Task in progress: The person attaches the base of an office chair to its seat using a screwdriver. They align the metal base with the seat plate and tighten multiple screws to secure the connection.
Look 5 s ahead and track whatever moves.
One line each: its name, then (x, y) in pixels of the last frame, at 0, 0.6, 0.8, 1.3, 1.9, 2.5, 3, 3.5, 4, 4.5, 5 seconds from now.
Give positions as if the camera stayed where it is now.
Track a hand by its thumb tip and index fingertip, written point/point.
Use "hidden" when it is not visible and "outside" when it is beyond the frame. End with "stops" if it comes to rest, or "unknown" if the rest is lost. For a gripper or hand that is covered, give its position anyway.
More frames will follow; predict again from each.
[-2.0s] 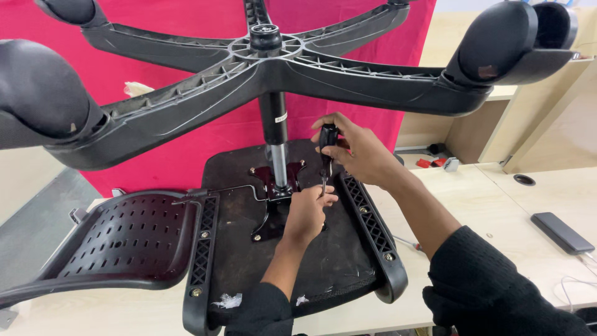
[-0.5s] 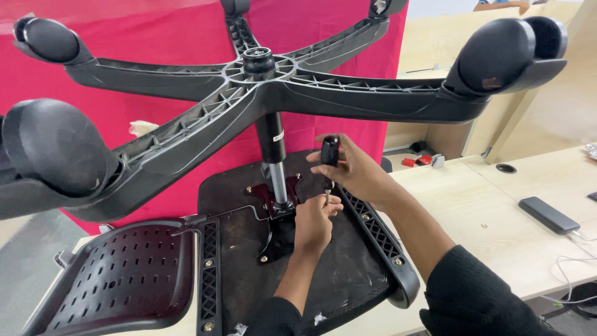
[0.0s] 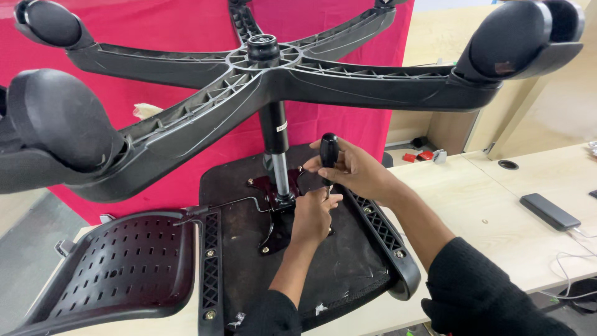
right hand: (312, 171)/(312, 146) (319, 171)/(319, 147) (321, 177)/(329, 153) (309, 175)/(311, 156) (312, 182)/(312, 164) (317, 173)/(312, 159) (321, 177)/(310, 157) (313, 175)/(310, 150) (317, 173)/(310, 153) (314, 179)/(307, 160) (306, 177)/(317, 171)

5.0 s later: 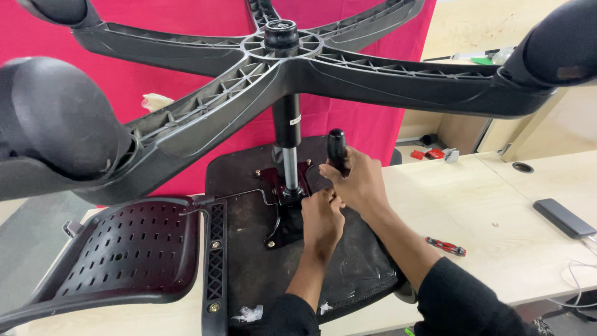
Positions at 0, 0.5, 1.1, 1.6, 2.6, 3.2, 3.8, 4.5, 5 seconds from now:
black-handled screwdriver: (338, 161) (338, 163) (342, 163) (351, 157) (346, 158) (364, 164) (343, 160) (360, 161) (413, 197)
left hand: (337, 194)/(341, 194) (344, 195)/(347, 196) (343, 195)/(348, 196) (339, 199)/(346, 195) (342, 195)/(346, 200) (343, 202)/(347, 203) (340, 196)/(346, 196) (339, 208)/(341, 203) (331, 252)/(312, 226)
right hand: (322, 169)/(333, 164) (318, 129)/(329, 153) (316, 140)/(339, 156) (339, 122)/(341, 149) (330, 125)/(342, 146) (354, 125)/(355, 146) (322, 138)/(343, 149) (349, 132)/(357, 145) (410, 159)/(418, 175)

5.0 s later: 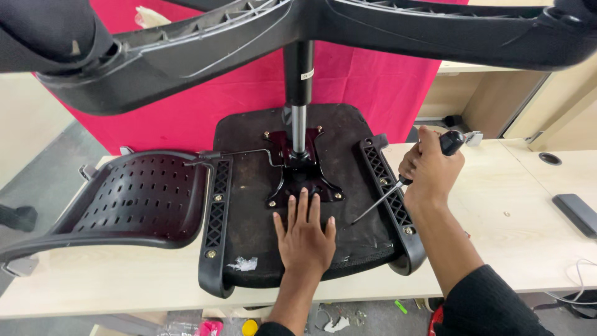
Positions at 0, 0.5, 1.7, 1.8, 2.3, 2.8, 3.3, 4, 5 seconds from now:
black-handled screwdriver: (420, 170) (429, 185) (282, 272) (282, 271) (277, 242) (214, 126) (271, 82) (273, 84) (264, 74)
black office chair with wheeled base: (298, 133) (298, 133) (299, 150) (301, 151) (290, 147) (287, 131) (298, 129) stops
left hand: (329, 220)/(314, 193) (293, 237)/(271, 217) (240, 243)/(227, 236) (242, 242)/(228, 239) (239, 241)/(230, 247) (202, 174)/(195, 159) (255, 132)/(257, 119) (268, 135)/(266, 130) (252, 131)/(258, 117)
right hand: (422, 129)/(428, 147) (420, 147)/(438, 164) (256, 264)/(277, 253) (258, 265)/(279, 259) (250, 239)/(278, 235) (200, 127)/(208, 112) (237, 70)/(234, 50) (252, 74)/(249, 42) (238, 50)/(243, 28)

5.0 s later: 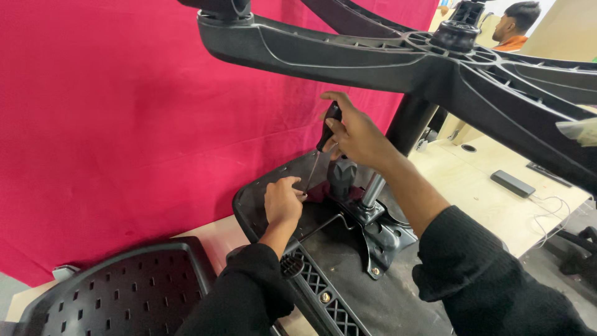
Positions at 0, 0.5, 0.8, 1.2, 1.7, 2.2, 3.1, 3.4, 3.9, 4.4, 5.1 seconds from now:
black-handled screwdriver: (325, 137) (323, 136) (319, 136) (314, 133) (314, 135) (313, 135) (308, 141) (305, 136) (306, 139) (308, 141) (317, 139)
left hand: (296, 196)/(298, 179) (310, 185)/(306, 183) (314, 184)/(308, 188) (309, 174)/(313, 172) (311, 164)/(314, 163) (316, 158)/(317, 159) (320, 158)/(311, 158) (313, 159)/(309, 160) (311, 164)/(309, 162) (315, 163)/(314, 164) (318, 164)/(319, 161)
right hand: (324, 122)/(320, 97) (309, 110)/(317, 98) (313, 120)/(328, 109) (315, 118)/(307, 103) (306, 120)/(302, 101) (303, 121)/(303, 106) (281, 130)/(313, 106) (298, 134)/(292, 108) (304, 132)/(296, 114) (299, 127)/(300, 110) (312, 129)/(309, 107)

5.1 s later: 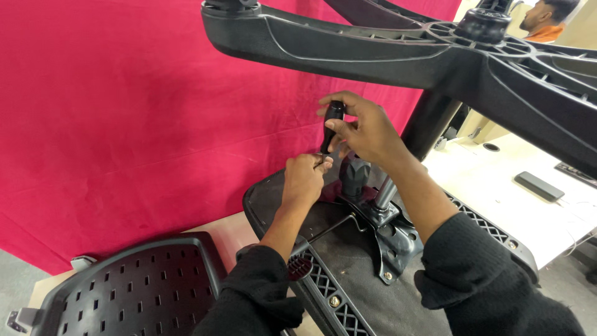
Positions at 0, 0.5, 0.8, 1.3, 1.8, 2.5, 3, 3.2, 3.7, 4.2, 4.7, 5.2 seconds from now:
right hand: (325, 124)/(322, 101) (325, 120)/(313, 98) (322, 119)/(338, 96) (321, 120)/(336, 108) (326, 121)/(349, 112) (317, 121)/(319, 109) (318, 126)/(323, 108) (324, 128)/(331, 112) (314, 132)/(326, 105) (321, 127)/(317, 106) stops

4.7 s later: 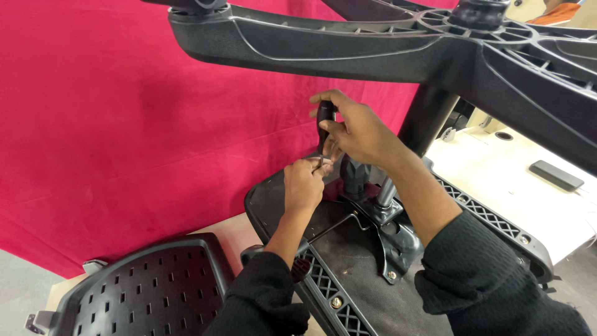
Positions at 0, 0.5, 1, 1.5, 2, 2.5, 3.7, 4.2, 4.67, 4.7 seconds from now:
right hand: (317, 124)/(312, 105) (315, 124)/(312, 103) (315, 122)/(313, 102) (312, 121)/(310, 104) (308, 124)/(301, 105) (317, 131)/(310, 117) (323, 125)/(325, 109) (323, 127)/(323, 104) (323, 128)/(329, 102) (322, 128)/(330, 102)

